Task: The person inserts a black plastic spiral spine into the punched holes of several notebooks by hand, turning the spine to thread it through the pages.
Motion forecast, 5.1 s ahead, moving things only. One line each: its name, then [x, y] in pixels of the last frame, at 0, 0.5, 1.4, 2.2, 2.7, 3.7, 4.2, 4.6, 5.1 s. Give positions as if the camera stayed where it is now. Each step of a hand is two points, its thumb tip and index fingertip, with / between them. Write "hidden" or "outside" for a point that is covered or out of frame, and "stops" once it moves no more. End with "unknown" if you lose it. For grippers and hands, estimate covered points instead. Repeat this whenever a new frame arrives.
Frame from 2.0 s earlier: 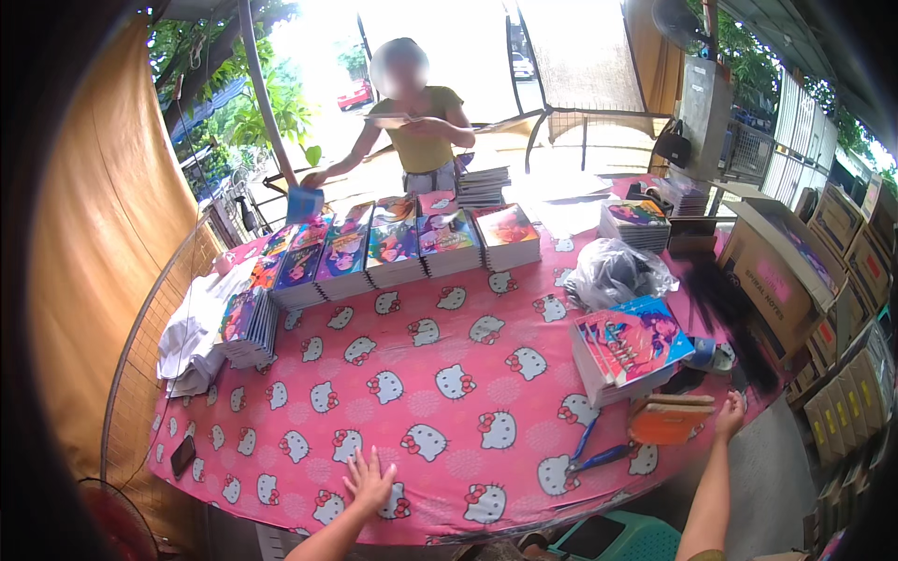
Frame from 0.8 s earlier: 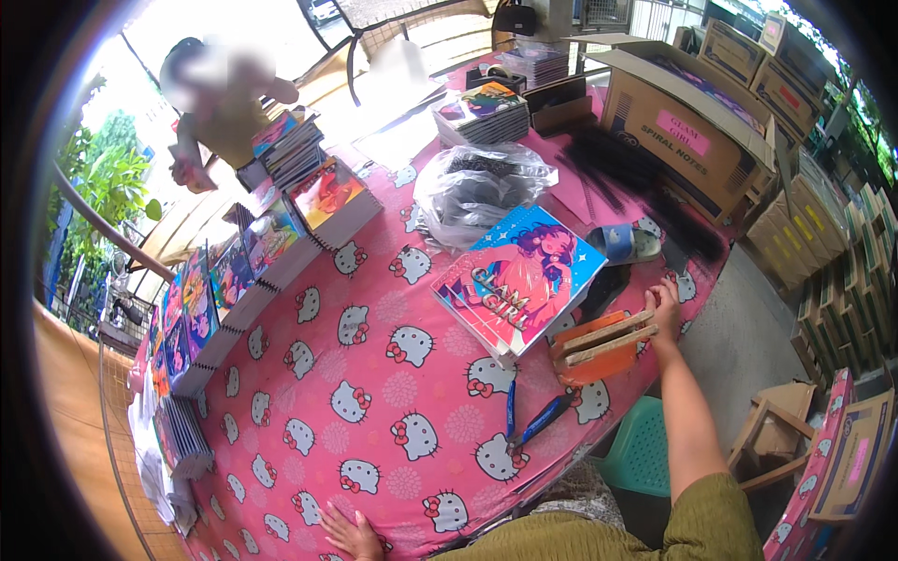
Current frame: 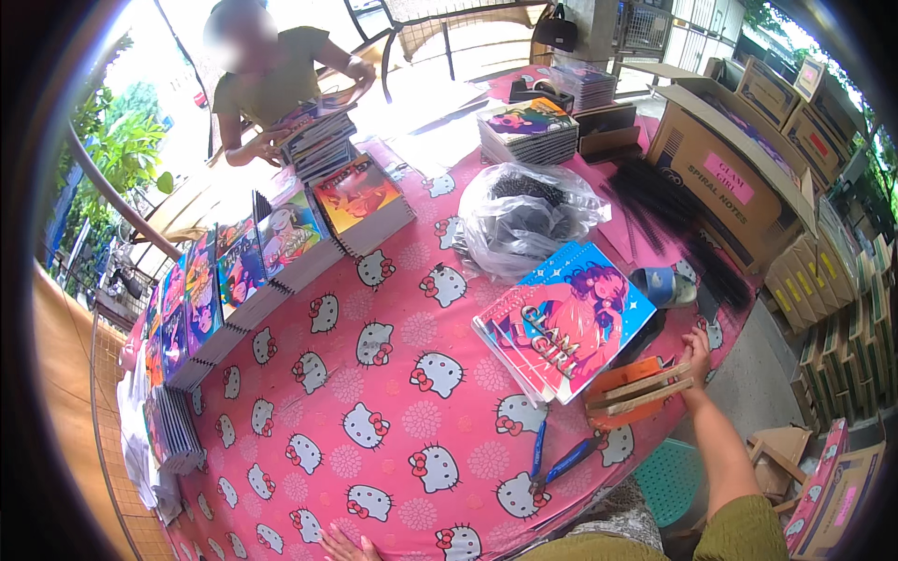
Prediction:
orange and cardboard notebook holder: [634, 393] [624, 396] [625, 432] [676, 468] stops
blue slide sandal: [662, 288] [662, 288] [662, 288] [662, 288] [662, 288] [662, 288] [662, 288] [662, 288] [701, 296]
Glam Girl notebook: [568, 317] [568, 317] [568, 317] [670, 393] [614, 422] [655, 427] [648, 430] [638, 431] [638, 426]
black plastic spiral spine: hidden hidden hidden hidden hidden [737, 364] [731, 377] [742, 385] [742, 385]
left hand: [368, 537]/[330, 526] [360, 543]/[329, 531] [612, 455]/[608, 422] [637, 455]/[623, 442] [625, 452]/[537, 451] [687, 391]/[680, 387] [681, 392]/[679, 383] [674, 404]/[673, 395] [676, 409]/[673, 407]
right hand: [690, 346]/[685, 337] [677, 352]/[682, 332] [658, 308]/[637, 300] [681, 379]/[694, 369] [659, 402]/[657, 371] [698, 361]/[697, 352] [695, 378]/[690, 362] [689, 356]/[684, 338] [679, 306]/[675, 291]

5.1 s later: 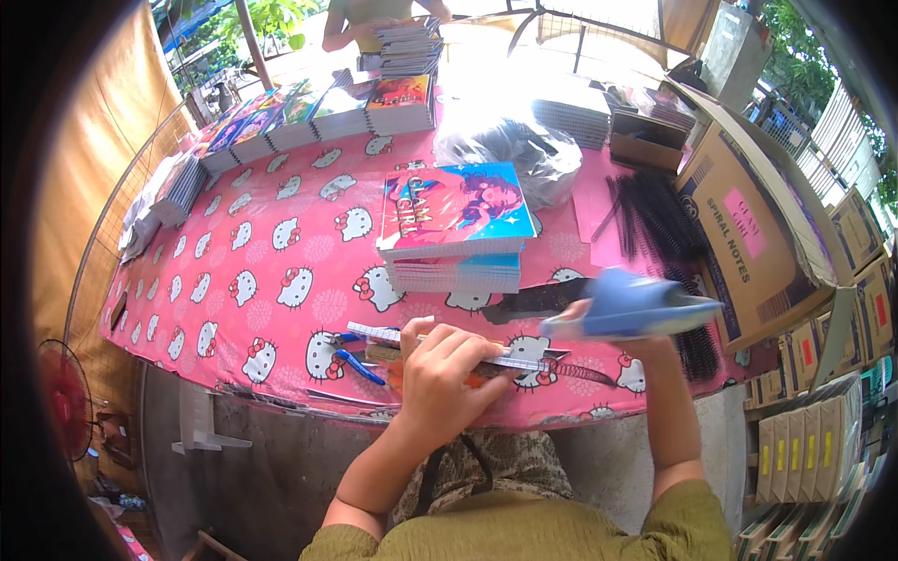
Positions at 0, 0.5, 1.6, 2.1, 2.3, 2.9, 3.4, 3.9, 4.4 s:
blue slide sandal: [638, 309] [533, 315] [433, 289] [632, 235] [610, 275] stops
blue-handled pliers: [355, 356] [355, 356] [355, 356] [355, 356] [364, 354] [333, 372] [347, 454] [505, 439] [512, 419]
Glam Girl notebook: [443, 349] [444, 348] [467, 343] [466, 341] [466, 341] [466, 341] [431, 331] [410, 329] [403, 321]
black plastic spiral spine: [572, 372] [544, 370] [475, 347] [465, 340] [465, 340] [465, 340] [431, 328] [471, 341] [412, 319]
left hand: [502, 374]/[492, 360] [504, 370]/[485, 313] [393, 338]/[370, 305] [367, 333]/[338, 306] [359, 339]/[345, 324] [328, 349]/[318, 340] [359, 307]/[357, 286] [451, 410]/[450, 391] [360, 384]/[345, 399]
right hand: [597, 292]/[604, 276] [547, 308]/[548, 301] [447, 305]/[445, 285] [621, 280]/[635, 267] [629, 294]/[643, 279] [346, 410]/[341, 353] [367, 464]/[337, 436] [501, 456]/[505, 412] [509, 430]/[501, 398]

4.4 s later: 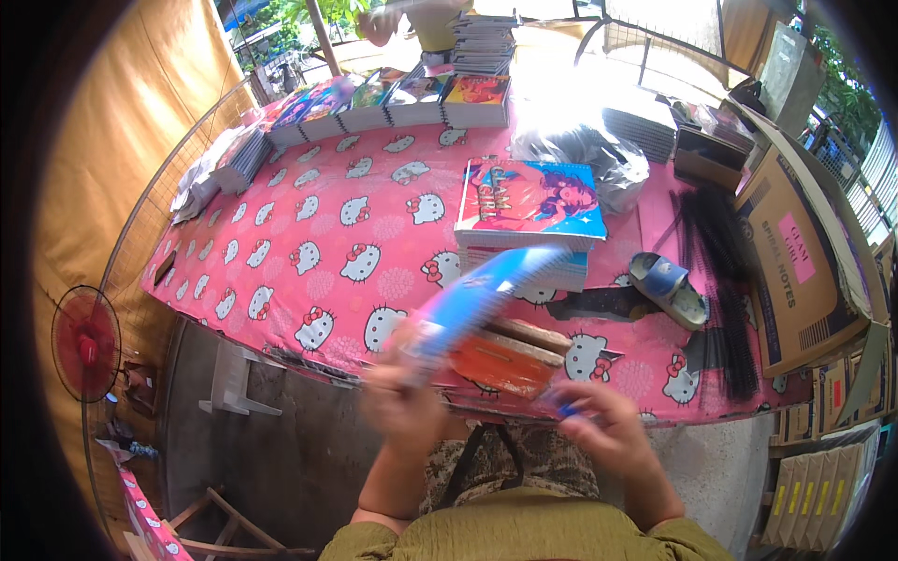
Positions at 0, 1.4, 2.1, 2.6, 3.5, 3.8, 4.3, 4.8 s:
blue slide sandal: [668, 289] [668, 289] [668, 289] [668, 289] [668, 289] [663, 281] [595, 313] [570, 300]
blue-handled pliers: [567, 410] [629, 374] stops
Glam Girl notebook: [477, 302] [371, 305] stops
Glam Girl notebook: [530, 198] [511, 331] [512, 332] [506, 330] [503, 333] [502, 337] [504, 333] [509, 337]
black plastic spiral spine: [491, 299] hidden [334, 305] stops
black plastic spiral spine: hidden hidden [712, 318] [619, 343] [611, 354] [630, 360] [618, 358] [603, 353]
left hand: [428, 358]/[410, 370] [472, 329]/[433, 254] [557, 368]/[534, 298] [572, 356]/[562, 339] [564, 359]/[558, 340] [563, 364]/[556, 339] [551, 356]/[543, 337] [513, 349]/[499, 323]
right hand: [562, 420]/[558, 389] [559, 385]/[580, 350] [711, 309]/[716, 310] [612, 355]/[614, 336] [587, 358]/[595, 341] [671, 298]/[684, 286] [615, 313]/[613, 302] [582, 309]/[583, 282]

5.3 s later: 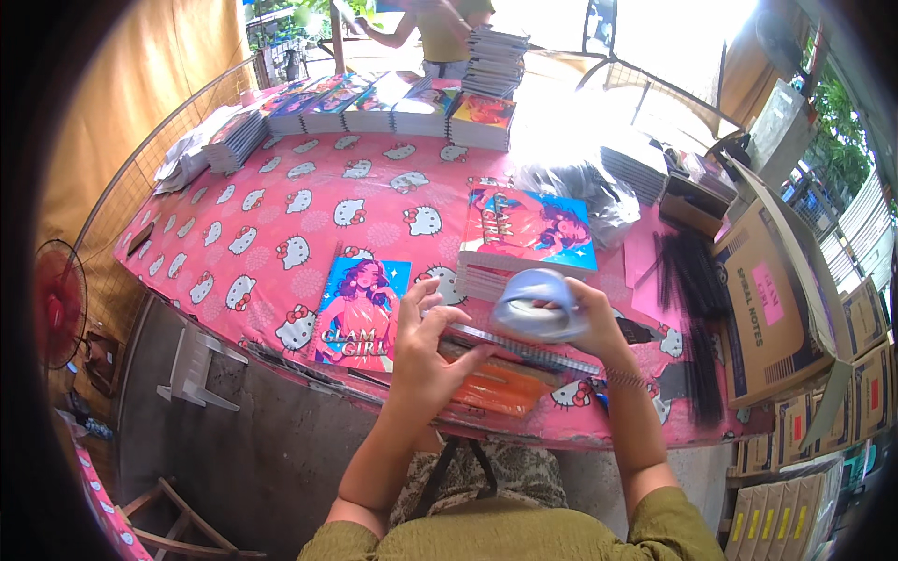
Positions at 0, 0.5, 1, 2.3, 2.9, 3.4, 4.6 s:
blue slide sandal: [540, 307] [531, 290] [639, 295] [656, 310] stops
blue-handled pliers: [600, 396] [600, 396] [600, 396] [529, 446] [605, 395] stops
Glam Girl notebook: [512, 352] [512, 349] [503, 351] [472, 335] [349, 334] [365, 321] [365, 321]
Glam Girl notebook: [529, 227] [529, 227] [529, 227] [529, 227] [529, 227] [582, 250] [507, 346]
black plastic spiral spine: [554, 359] [534, 350] [514, 345] [535, 354] [369, 342] [408, 329] [408, 329]
left hand: [487, 350]/[466, 321] [447, 336]/[437, 306] [465, 341]/[438, 322] [495, 408]/[503, 404] [378, 236]/[369, 205] [433, 281]/[395, 233] [571, 374]/[568, 354]
right hand: [536, 322]/[538, 290] [513, 318]/[509, 288] [637, 324]/[650, 312] [544, 447]/[521, 443] [586, 265]/[605, 246] [618, 295]/[636, 277] [645, 352]/[649, 327]

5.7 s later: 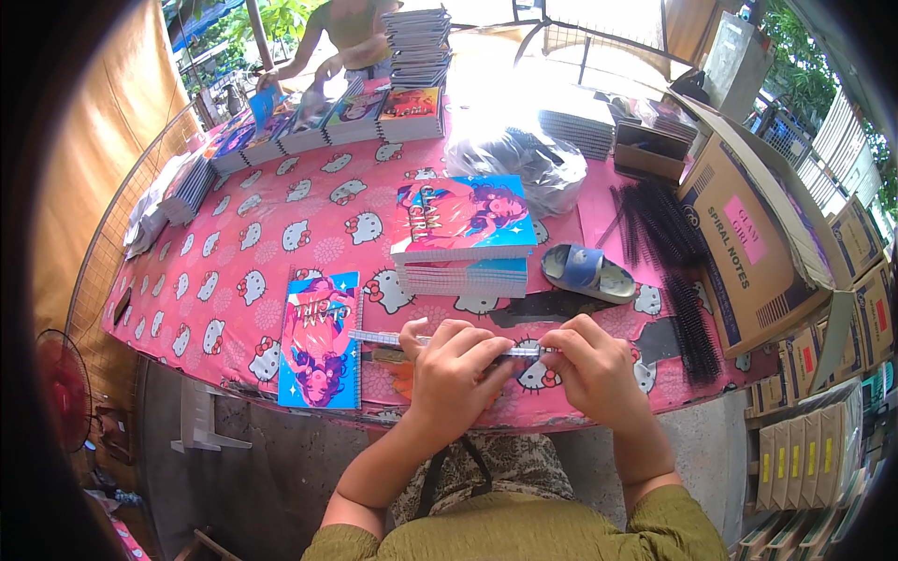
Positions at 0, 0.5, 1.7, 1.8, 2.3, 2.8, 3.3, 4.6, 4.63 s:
blue slide sandal: [588, 273] [588, 273] [585, 270] [591, 259] [530, 314] [489, 303] [468, 287] [573, 277] [573, 277]
Glam Girl notebook: [445, 346] [448, 345] [450, 349] [448, 347] [452, 346] [448, 351] [458, 340] [363, 323] [371, 325]
black plastic spiral spine: [544, 351] [541, 348] [556, 365] [556, 365] [567, 358] [534, 358] [512, 336] [437, 355] [449, 354]
left hand: [512, 362]/[506, 347] [515, 361]/[509, 340] [507, 367]/[491, 347] [507, 368]/[486, 353] [501, 366]/[473, 317] [452, 353]/[427, 334] [431, 346]/[395, 318] [424, 471]/[432, 472] [437, 456]/[449, 450]
right hand: [540, 366]/[548, 340] [541, 352]/[551, 335] [598, 299]/[612, 276] [607, 290]/[622, 273] [541, 320]/[544, 300] [507, 319]/[507, 292] [485, 310]/[469, 279] [577, 368]/[591, 328] [575, 372]/[589, 333]

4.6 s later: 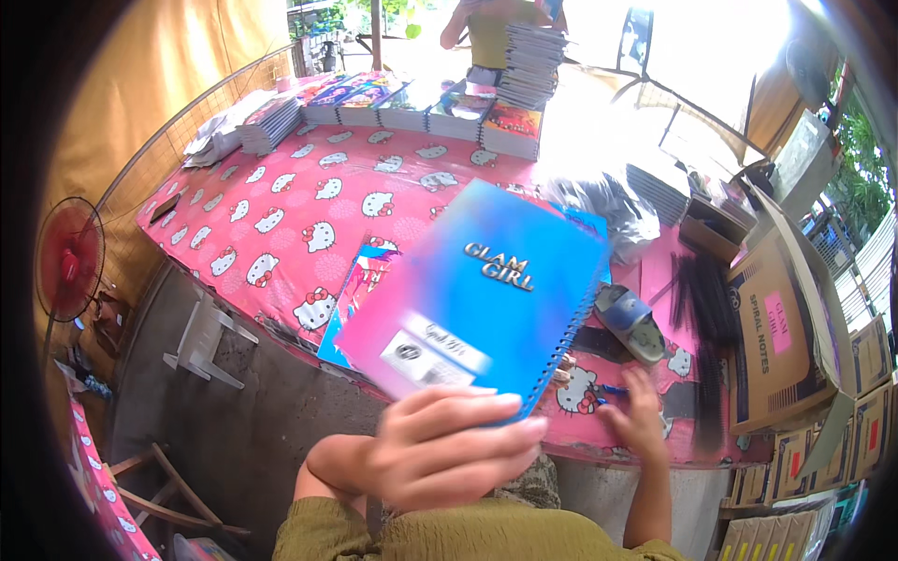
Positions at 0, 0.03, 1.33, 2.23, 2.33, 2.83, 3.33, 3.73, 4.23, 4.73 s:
blue-handled pliers: [603, 394] [602, 400] [603, 406] [627, 401] [627, 401] [627, 401] [627, 401] [627, 401] [627, 401] hidden
Glam Girl notebook: [480, 302] [477, 307] [487, 301] [378, 306] stops
Glam Girl notebook: [589, 227] [589, 227] [589, 227] [599, 245] [608, 250] [567, 331] [538, 347] [538, 347] [530, 348] [526, 348]
black plastic spiral spine: [564, 344] [561, 349] [500, 290] [338, 294] stops
black plastic spiral spine: hidden hidden hidden hidden hidden hidden hidden [697, 372] [622, 376] [613, 380]
left hand: [502, 449]/[521, 448] [508, 440]/[530, 434] [428, 339]/[402, 351] [361, 309]/[343, 297] [406, 306]/[380, 284] [483, 330]/[477, 294] [460, 346]/[415, 287] [563, 374]/[579, 319] [582, 378]/[578, 363] [579, 378]/[578, 358]
right hand: [605, 406]/[627, 375] [602, 410]/[624, 379] [592, 419]/[594, 397] [631, 273]/[645, 264] [637, 291]/[650, 280] [575, 399]/[577, 373] [622, 390]/[640, 371] [687, 373]/[694, 365] [612, 383]/[622, 361] [604, 389]/[615, 364]

